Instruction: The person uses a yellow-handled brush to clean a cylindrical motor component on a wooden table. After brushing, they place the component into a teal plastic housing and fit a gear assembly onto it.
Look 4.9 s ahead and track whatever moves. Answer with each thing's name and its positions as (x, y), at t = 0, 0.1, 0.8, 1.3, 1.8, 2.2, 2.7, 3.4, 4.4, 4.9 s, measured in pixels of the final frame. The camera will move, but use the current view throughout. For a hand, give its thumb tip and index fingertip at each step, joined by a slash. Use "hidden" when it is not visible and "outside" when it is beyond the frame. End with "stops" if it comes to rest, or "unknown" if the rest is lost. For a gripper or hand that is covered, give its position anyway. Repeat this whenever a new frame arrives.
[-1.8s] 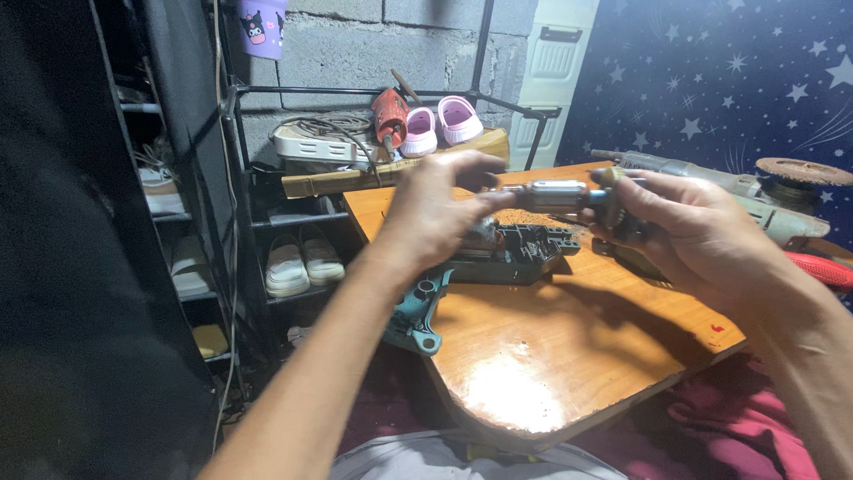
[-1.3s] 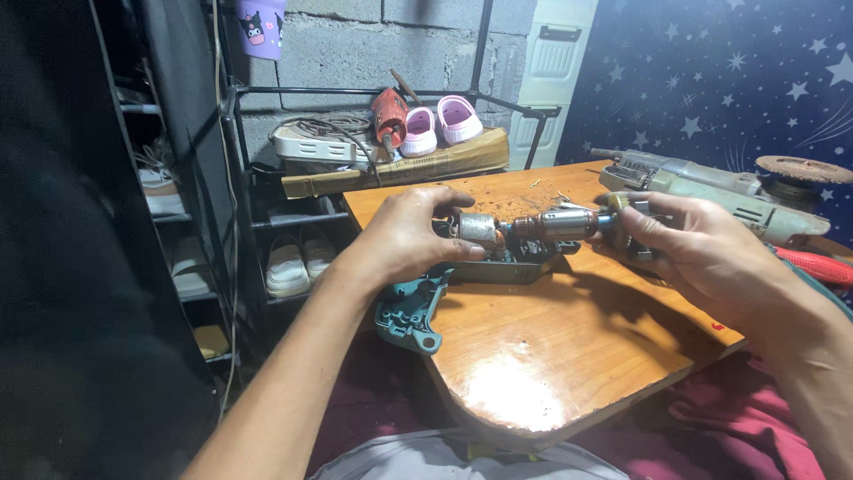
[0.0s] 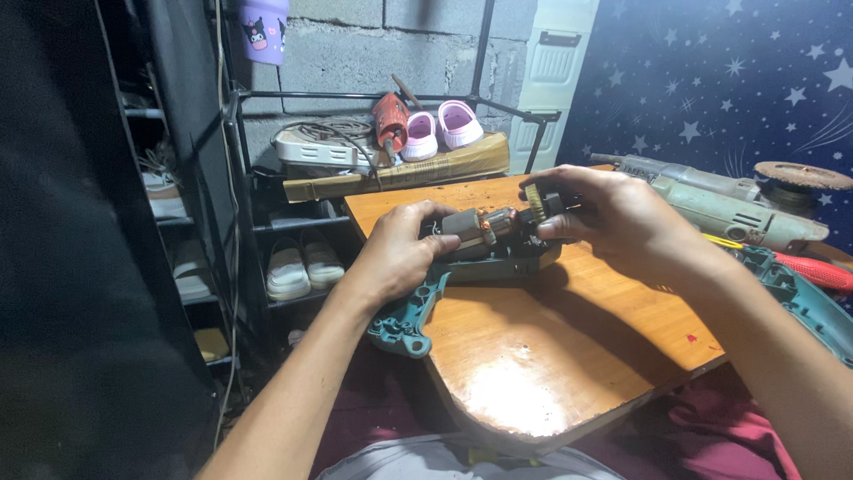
motor rotor with brass-colored gear: (517, 216) (518, 218) (502, 212) (505, 220) (510, 226) (507, 225) (507, 229) (503, 215) (505, 224) (496, 230)
cylindrical metal motor stator: (462, 232) (464, 235) (457, 215) (461, 218) (463, 222) (463, 220) (464, 224) (458, 213) (474, 222) (462, 226)
left hand: (457, 241)/(454, 215) (457, 242)/(452, 218) (453, 223)/(457, 189) (460, 232)/(456, 192) (455, 230)/(455, 191) (458, 229)/(454, 189) (456, 233)/(459, 191) (450, 219)/(450, 175) (467, 232)/(465, 183) (458, 229)/(453, 177)
right hand: (548, 234)/(535, 193) (548, 233)/(533, 195) (525, 230)/(518, 203) (532, 223)/(519, 200) (543, 240)/(533, 215) (538, 232)/(530, 219) (536, 242)/(527, 225) (534, 223)/(527, 213) (531, 229)/(525, 217) (520, 244)/(517, 222)

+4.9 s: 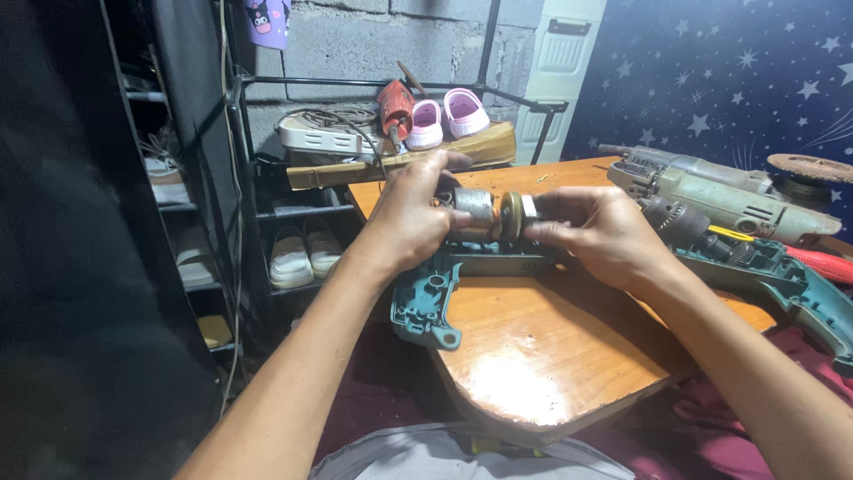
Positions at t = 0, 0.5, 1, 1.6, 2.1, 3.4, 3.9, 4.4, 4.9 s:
motor rotor with brass-colored gear: (507, 217) (516, 223) (517, 223) (517, 219) (532, 222) (533, 226) (535, 232) stops
cylindrical metal motor stator: (473, 212) (484, 218) (485, 217) (483, 215) (496, 213) (496, 219) (498, 227) stops
left hand: (468, 216)/(464, 162) (476, 225)/(471, 168) (482, 240)/(479, 191) (481, 240)/(482, 196) (498, 241)/(501, 195) (497, 243)/(507, 200) (498, 252)/(500, 207) (500, 245)/(499, 209) (503, 244)/(498, 204)
right hand: (531, 232)/(528, 210) (541, 221)/(541, 214) (565, 231)/(559, 217) (563, 223)/(562, 212) (579, 227)/(574, 219) (562, 237)/(555, 204) (580, 228)/(556, 213) (565, 241)/(555, 220) (563, 246)/(560, 215)

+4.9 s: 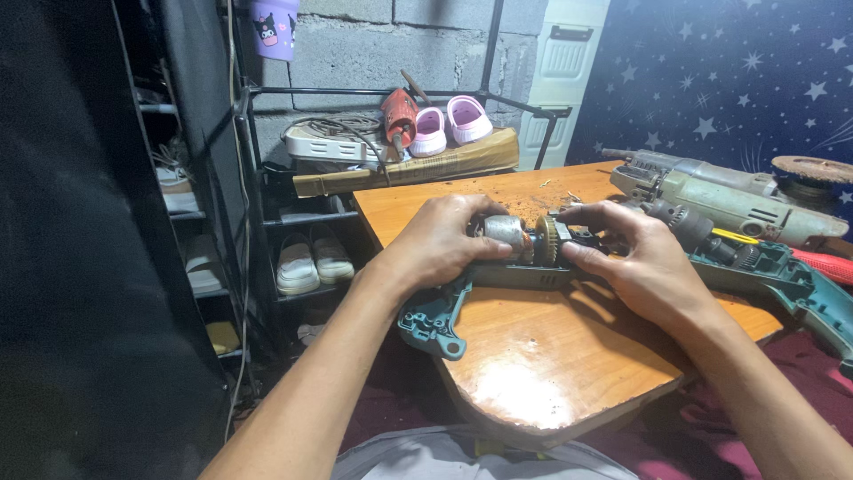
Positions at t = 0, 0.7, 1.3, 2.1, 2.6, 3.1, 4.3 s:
left hand: (506, 251)/(500, 211) (502, 259)/(500, 211) (500, 260)/(492, 217) (494, 259)/(479, 211) (449, 207)/(455, 197) (427, 209)/(419, 210) (455, 234)/(450, 218)
right hand: (565, 252)/(562, 221) (573, 232)/(557, 213) (566, 241)/(552, 219) (572, 233)/(559, 204) (565, 245)/(556, 219) (566, 246)/(558, 221) (496, 255)/(498, 211)

